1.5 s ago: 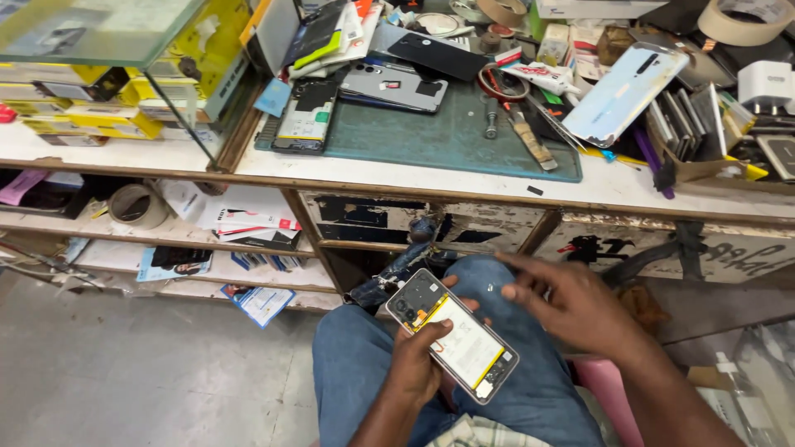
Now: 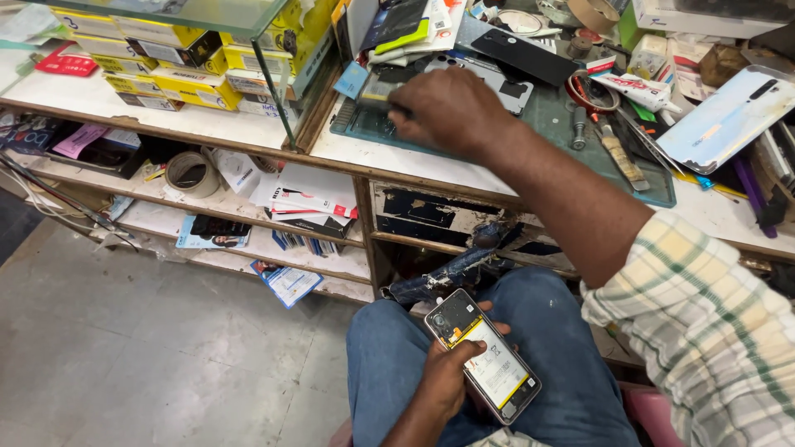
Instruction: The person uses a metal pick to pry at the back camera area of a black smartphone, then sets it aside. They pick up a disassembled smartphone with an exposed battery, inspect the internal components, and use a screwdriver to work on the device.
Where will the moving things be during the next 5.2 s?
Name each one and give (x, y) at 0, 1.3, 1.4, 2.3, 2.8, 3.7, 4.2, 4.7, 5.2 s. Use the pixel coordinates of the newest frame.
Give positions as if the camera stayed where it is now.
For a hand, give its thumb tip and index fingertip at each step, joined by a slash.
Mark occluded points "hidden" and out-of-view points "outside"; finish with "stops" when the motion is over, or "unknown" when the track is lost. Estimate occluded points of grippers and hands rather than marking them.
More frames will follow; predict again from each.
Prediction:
disassembled black smartphone with grey battery: (386, 87) hidden hidden (538, 29) (537, 45) (530, 49) stops

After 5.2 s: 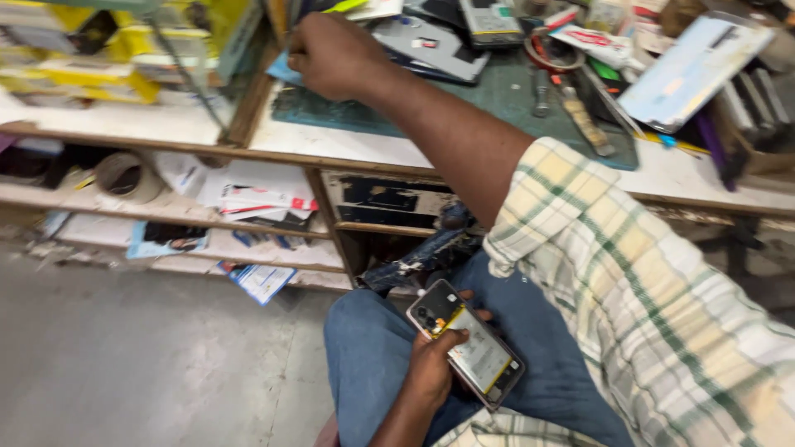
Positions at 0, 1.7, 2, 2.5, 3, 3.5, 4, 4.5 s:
opened smartphone with yellow-edged white battery: (465, 344) (471, 321) (457, 336) (462, 338) (453, 332) (454, 335) (456, 340) (459, 340)
grey precision screwdriver: (540, 92) (434, 39) (398, 30) (381, 48) (390, 59) (486, 260) (493, 275) (493, 278)
left hand: (464, 337)/(468, 294) (469, 317)/(470, 280) (454, 329)/(458, 285) (457, 332)/(460, 288) (451, 324)/(453, 281) (454, 332)/(459, 290) (460, 334)/(462, 295) (465, 333)/(467, 300)
right hand: (290, 62)/(287, 59) (434, 35)/(435, 11) (390, 58)/outside (366, 66)/(385, 0) (377, 68)/(404, 4) (479, 269)/(502, 215) (485, 287)/(510, 235) (485, 289)/(509, 239)

